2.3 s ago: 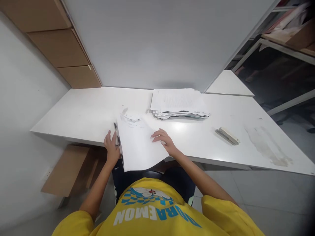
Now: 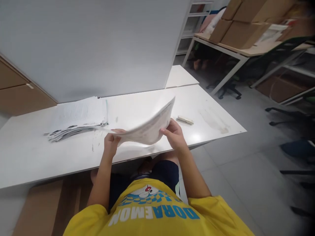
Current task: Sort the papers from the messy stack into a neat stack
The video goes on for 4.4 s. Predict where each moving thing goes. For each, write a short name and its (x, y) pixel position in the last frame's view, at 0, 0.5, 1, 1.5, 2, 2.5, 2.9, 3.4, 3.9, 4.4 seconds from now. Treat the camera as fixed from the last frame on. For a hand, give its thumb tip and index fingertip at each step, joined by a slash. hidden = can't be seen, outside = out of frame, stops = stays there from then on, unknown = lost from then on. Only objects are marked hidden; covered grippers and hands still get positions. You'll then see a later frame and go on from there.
cream stapler: (185, 120) (185, 120) (185, 120) (185, 120) (185, 120) (183, 119) (132, 158) (88, 149) (101, 146) (104, 146)
printed form sheets with dark header: (148, 130) (145, 127) (140, 124) (138, 123) (156, 141) (144, 140) (144, 138) (144, 142) (158, 146) (154, 147)
left hand: (121, 134)/(120, 131) (122, 135)/(119, 128) (122, 135)/(119, 126) (119, 133)/(116, 125) (130, 130)/(130, 128) (119, 137)/(116, 133) (139, 167)/(139, 148) (97, 147)/(90, 142) (109, 146)/(102, 140) (111, 147)/(106, 140)
right hand: (159, 129)/(158, 121) (163, 130)/(163, 125) (160, 128)/(159, 127) (162, 128)/(160, 127) (156, 127)/(154, 127) (182, 120)/(184, 122) (134, 160)/(125, 159) (144, 156)/(138, 165) (157, 163)/(157, 161) (155, 162)/(155, 152)

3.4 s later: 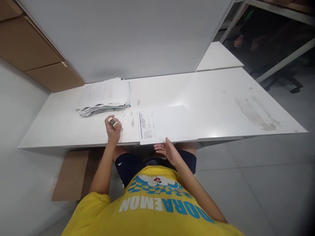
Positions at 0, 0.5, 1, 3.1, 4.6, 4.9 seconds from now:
cream stapler: (114, 123) (123, 123) (126, 124) (141, 121) stops
printed form sheets with dark header: (165, 125) (179, 130) (175, 131) (190, 114) (190, 107) (176, 140)
left hand: (121, 123)/(114, 118) (129, 125)/(124, 119) (131, 126)/(127, 119) (166, 113)/(165, 109) (170, 125)/(166, 124) (154, 154)/(153, 151)
right hand: (164, 138)/(157, 146) (177, 147)/(177, 145) (175, 145)/(176, 136) unknown

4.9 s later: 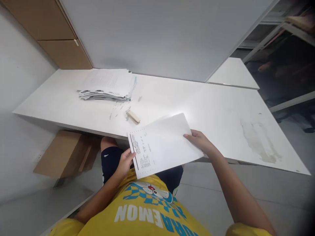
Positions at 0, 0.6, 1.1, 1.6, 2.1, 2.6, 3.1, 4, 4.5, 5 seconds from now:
printed form sheets with dark header: (164, 144) (173, 132) (168, 127) (170, 127) (198, 98) (188, 96) (191, 97) stops
left hand: (138, 152)/(139, 149) (139, 117)/(139, 112) (141, 117)/(146, 114) (136, 113)/(142, 110) (129, 110)/(133, 107) (128, 109)/(132, 105) (127, 112)/(131, 111) (126, 102)/(128, 102) (118, 97)/(121, 99) (115, 97)/(118, 96)
right hand: (184, 134)/(183, 135) (185, 123)/(186, 124) (182, 122)/(182, 124) (188, 121)/(187, 123) (216, 97)/(215, 98) (207, 96)/(208, 95) (198, 104)/(199, 100) unknown

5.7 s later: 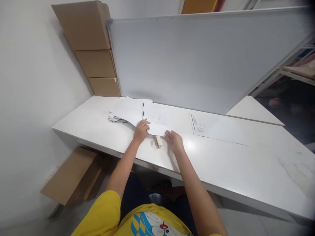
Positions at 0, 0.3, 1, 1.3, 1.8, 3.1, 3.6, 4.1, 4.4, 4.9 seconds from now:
text sheets with black edge marks: (158, 119) (163, 121) (166, 120) (166, 121) (191, 154) (208, 144) (197, 185) (188, 187) hidden hidden
sheet with QR code and round seal: (129, 110) (129, 110) (136, 111) (138, 110) (188, 67) (205, 170) (230, 169) (228, 178) (218, 174) (231, 163)
left hand: (145, 128)/(150, 130) (143, 129)/(149, 125) (141, 127)/(147, 121) (138, 113)/(141, 113) (175, 80)/(168, 79) (173, 150)/(171, 145) (190, 160)/(189, 148) (185, 154)/(180, 144) (184, 160)/(183, 148) (181, 147)/(174, 134)
right hand: (172, 132)/(173, 131) (173, 135)/(173, 129) (165, 138)/(166, 131) (168, 137)/(167, 130) (210, 182)/(200, 167) (208, 208)/(201, 193) (238, 206)/(223, 192) (237, 209)/(239, 200) (247, 202)/(239, 196) (260, 191)/(262, 183)

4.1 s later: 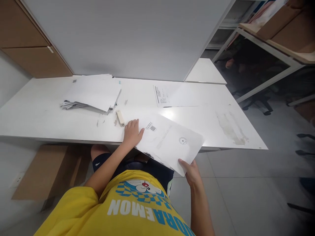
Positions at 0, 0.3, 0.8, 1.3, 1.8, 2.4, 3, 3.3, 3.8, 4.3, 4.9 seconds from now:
sheet with QR code and round seal: (168, 141) (163, 140) (166, 130) (159, 121) (157, 121) (151, 147) (151, 141) (151, 141) (153, 140) (154, 137) (164, 124)
left hand: (143, 129)/(140, 121) (144, 134)/(143, 123) (136, 124)/(130, 113) (127, 119)/(120, 110) (125, 117)/(125, 114) (117, 141)/(116, 132) (120, 136)/(121, 130) (122, 136)/(123, 131) (119, 132)/(124, 122) (117, 132)/(126, 123) (116, 130)/(120, 118)
right hand: (179, 158)/(183, 150) (184, 151)/(182, 148) (190, 142)/(193, 135) (182, 127)/(185, 120) (182, 127)/(182, 124) (174, 143)/(174, 142) (172, 135)/(171, 135) (173, 135)/(172, 136) (175, 134)/(174, 135) (176, 134)/(175, 134) (189, 125)/(188, 125)

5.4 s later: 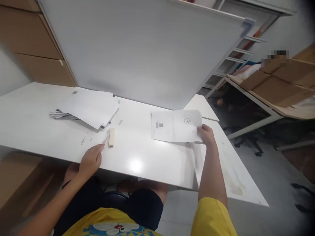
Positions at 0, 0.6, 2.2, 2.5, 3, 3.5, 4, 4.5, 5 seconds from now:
papers with rectangular border: hidden hidden hidden hidden (114, 185) (152, 168) (166, 157) (171, 141) (157, 142)
white sheet with faint print: hidden hidden (85, 110) (88, 109) (121, 149) (145, 148) (132, 133) (157, 162) (182, 167)
left hand: (99, 152)/(106, 143) (155, 141)/(155, 130) (92, 131)/(101, 118) (88, 126)/(96, 119) (103, 171)/(116, 171) (100, 150)/(106, 142) (114, 135)/(112, 125) (131, 175)/(129, 164) (152, 185)/(156, 171)
right hand: (198, 128)/(197, 127) (193, 124)/(190, 122) (197, 175)/(196, 174) (163, 155)/(161, 154) (128, 163)/(125, 158) (173, 187)/(158, 181) (175, 181)/(164, 177) (151, 183)/(138, 187) (179, 178)/(177, 188)

